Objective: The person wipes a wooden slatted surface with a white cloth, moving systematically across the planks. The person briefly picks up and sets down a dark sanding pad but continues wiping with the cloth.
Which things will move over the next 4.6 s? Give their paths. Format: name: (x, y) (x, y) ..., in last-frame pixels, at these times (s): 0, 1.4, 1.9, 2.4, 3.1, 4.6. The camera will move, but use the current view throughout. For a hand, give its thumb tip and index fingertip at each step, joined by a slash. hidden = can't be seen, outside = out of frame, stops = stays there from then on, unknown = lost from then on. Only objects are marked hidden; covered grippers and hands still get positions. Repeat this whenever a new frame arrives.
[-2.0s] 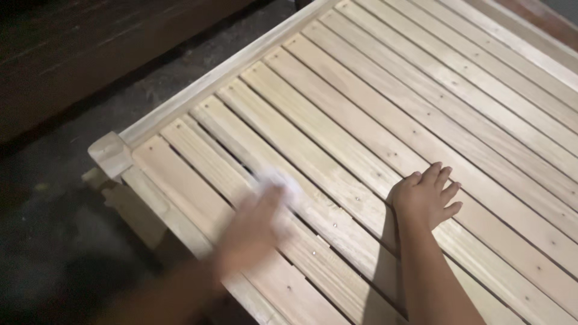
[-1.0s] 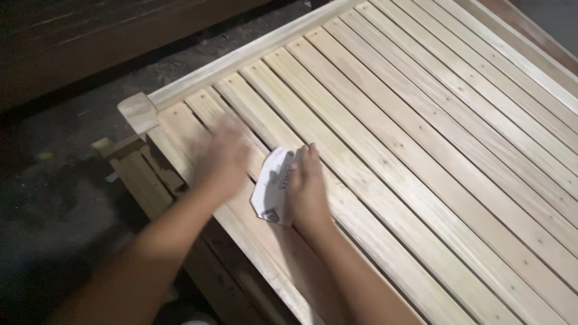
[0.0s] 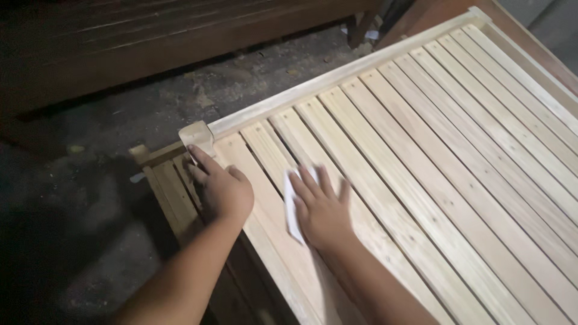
white cloth: (303, 203) (340, 252) (277, 164) (301, 199) (319, 234) (287, 240)
left hand: (231, 168)/(185, 148) (232, 165)/(185, 144) (233, 166)/(185, 145) (236, 166)/(188, 146) (233, 161)/(185, 144) (211, 167)/(183, 149)
right hand: (297, 199)/(293, 171) (333, 248)/(326, 219) (268, 162)/(264, 136) (292, 195)/(286, 168) (311, 231)/(302, 204) (280, 256)/(264, 231)

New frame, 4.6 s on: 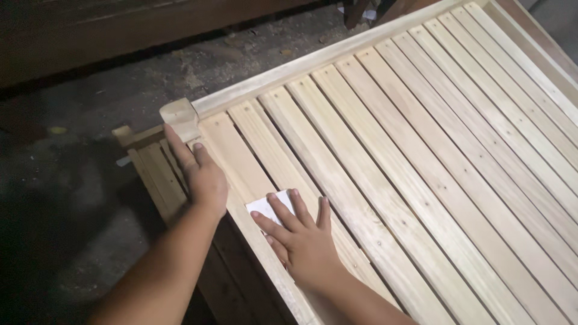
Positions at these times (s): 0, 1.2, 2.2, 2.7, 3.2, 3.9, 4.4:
white cloth: (276, 221) (274, 148) (322, 181) (380, 207) (322, 94) (335, 89) (401, 189)
left hand: (198, 146)/(167, 126) (196, 146)/(162, 125) (335, 204)/(344, 170) (390, 230)/(402, 193) (339, 98)/(345, 74) (352, 96)/(356, 69) (392, 198)/(411, 186)
right hand: (269, 237)/(253, 212) (263, 144)/(261, 118) (407, 262)/(434, 252) (420, 266)/(439, 252) (440, 276)/(465, 268) stops

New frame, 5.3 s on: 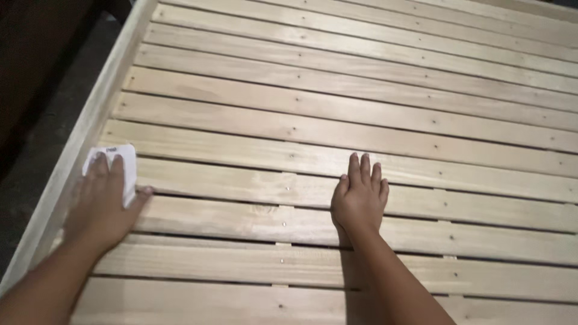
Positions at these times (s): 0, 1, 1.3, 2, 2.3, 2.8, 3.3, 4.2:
white cloth: (110, 174) (110, 216) (249, 232) (229, 210) (289, 219) (189, 216) (446, 258) (254, 244)
left hand: (161, 187)/(124, 151) (144, 196)/(127, 164) (283, 240)/(270, 200) (233, 224)/(233, 191) (286, 237)/(298, 210) (186, 232)/(195, 197) (453, 273)/(469, 251) (254, 260)/(278, 233)
right hand: (345, 177)/(356, 155) (364, 206)/(386, 185) (364, 207)/(385, 187) (365, 210)/(384, 189) (369, 211)/(383, 189) (440, 275)/(447, 253) (484, 302)/(503, 279) (430, 295)/(453, 275)

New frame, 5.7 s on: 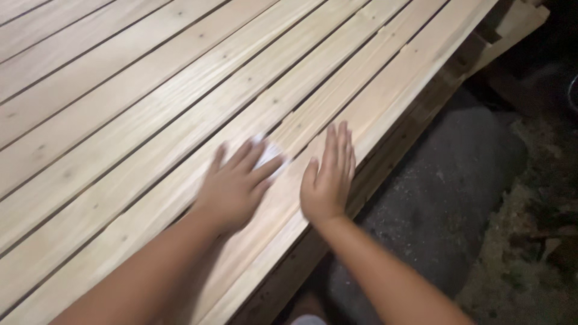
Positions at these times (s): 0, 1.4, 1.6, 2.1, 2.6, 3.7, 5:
white cloth: (257, 162) (215, 201) (297, 126) (351, 74) (165, 240) outside (362, 56)
left hand: (267, 183)/(279, 157) (225, 225)/(244, 198) (307, 145)/(323, 125) (363, 85)/(372, 68) (178, 259)/(197, 226) outside/(101, 293) (379, 68)/(387, 50)
right hand: (314, 161)/(334, 125) (351, 119)/(372, 98) (347, 131)/(369, 112) (343, 136)/(369, 113) (332, 125)/(365, 102) (286, 144)/(311, 113) (415, 55)/(427, 36)

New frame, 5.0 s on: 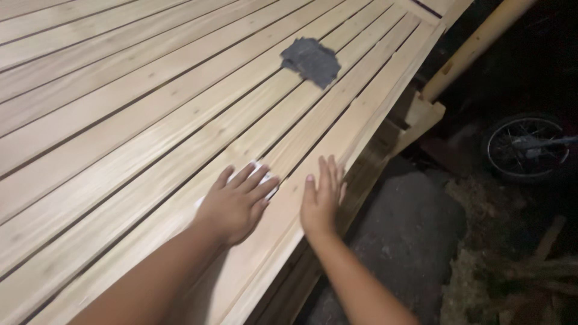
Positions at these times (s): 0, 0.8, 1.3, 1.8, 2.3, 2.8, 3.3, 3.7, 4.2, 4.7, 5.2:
white cloth: (246, 188) (130, 296) (169, 265) (302, 130) (351, 76) (255, 173) (296, 131) (296, 132) (296, 133) (296, 133) (330, 105)
left hand: (265, 202)/(276, 177) (145, 323)/(165, 280) (179, 294)/(187, 249) (319, 143)/(319, 121) (368, 80)/(367, 66) (262, 194)/(265, 165) (315, 152)/(316, 126) (322, 128)/(323, 112) (287, 141)/(288, 129) (308, 131)/(305, 117) (336, 105)/(345, 87)
right hand: (310, 178)/(321, 158) (306, 174)/(316, 154) (307, 176)/(322, 156) (351, 133)/(361, 119) (357, 117)/(369, 99) (356, 114)/(369, 96) (351, 114)/(368, 96) (384, 75)/(397, 61) (386, 77)/(395, 63) stops

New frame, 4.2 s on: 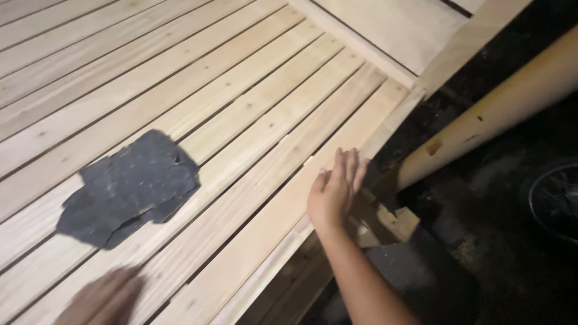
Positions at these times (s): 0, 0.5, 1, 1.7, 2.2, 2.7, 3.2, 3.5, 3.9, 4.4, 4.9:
white cloth: (111, 319) (114, 317) (162, 280) (289, 172) (218, 243) (344, 102) (299, 165) (351, 107) (336, 131) outside outside
left hand: (145, 287)/(149, 266) (155, 294)/(152, 270) (185, 268)/(206, 233) (299, 163)/(306, 135) (228, 238)/(233, 201) (354, 95)/(341, 70) (310, 159)/(318, 128) (356, 104)/(351, 79) (351, 149)/(355, 127) outside outside
right hand: (323, 171)/(341, 148) (330, 169)/(348, 147) (333, 167)/(350, 146) (335, 173)/(350, 149) (324, 174)/(339, 150) (376, 116)/(385, 92) (373, 117)/(388, 89) (372, 118)/(385, 93) (360, 117)/(371, 91) (168, 227)/(163, 194) (149, 251)/(149, 218)

